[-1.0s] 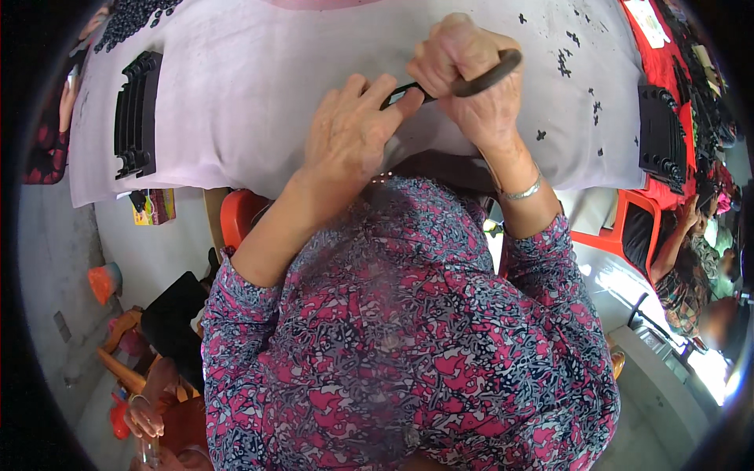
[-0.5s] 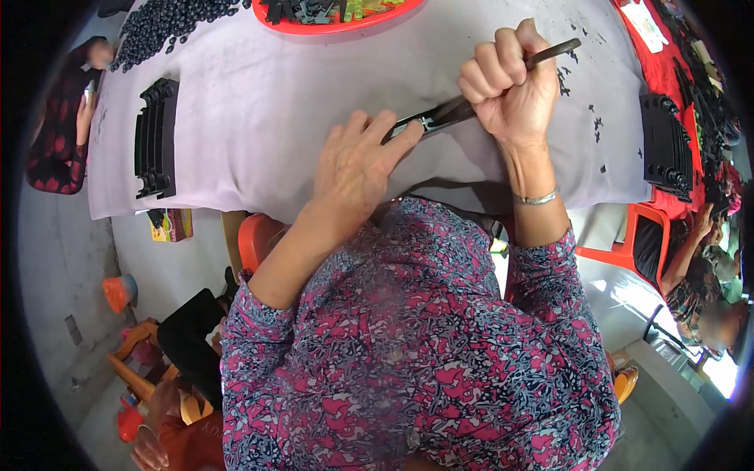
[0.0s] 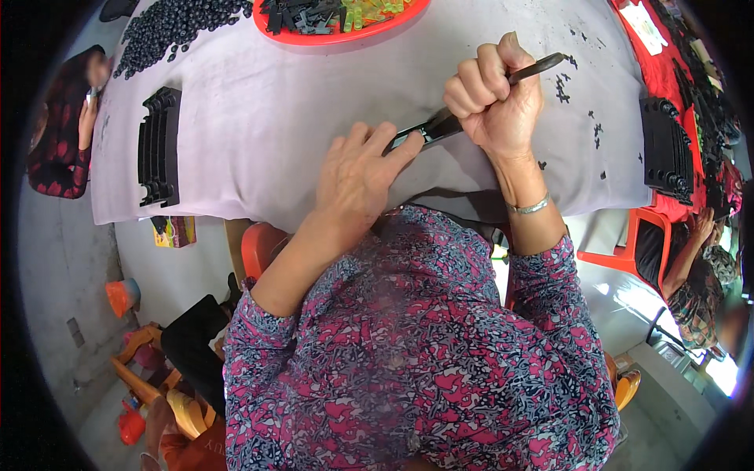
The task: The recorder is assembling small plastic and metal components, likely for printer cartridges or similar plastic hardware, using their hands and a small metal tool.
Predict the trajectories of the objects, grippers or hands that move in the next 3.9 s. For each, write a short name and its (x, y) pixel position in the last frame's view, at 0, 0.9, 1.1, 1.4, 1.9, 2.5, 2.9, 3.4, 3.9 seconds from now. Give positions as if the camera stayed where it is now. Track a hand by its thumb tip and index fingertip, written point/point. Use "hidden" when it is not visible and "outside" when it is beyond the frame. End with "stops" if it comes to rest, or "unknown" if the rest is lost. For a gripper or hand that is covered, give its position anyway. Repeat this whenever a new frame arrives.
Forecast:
hooked metal rod tool: (497, 84) (492, 80) (494, 84) (480, 86) (558, 91) (562, 99) (540, 102) (490, 93) (483, 95)
long black plastic cartridge part: (398, 140) (399, 139) (397, 142) (389, 141) (412, 138) (374, 142) (378, 144) (376, 151) (381, 148)
left hand: (389, 161)/(417, 138) (391, 162)/(413, 138) (391, 163)/(412, 140) (384, 160)/(413, 135) (404, 154)/(404, 118) (355, 154)/(388, 139) (382, 182)/(367, 130) (370, 172)/(372, 137) (378, 164)/(388, 148)
right hand: (513, 33)/(505, 91) (508, 39)/(501, 87) (509, 45)/(503, 90) (488, 54)/(483, 97) (598, 62)/(567, 97) (607, 66)/(576, 99) (597, 66)/(555, 102) (523, 52)/(497, 97) (511, 52)/(491, 99)

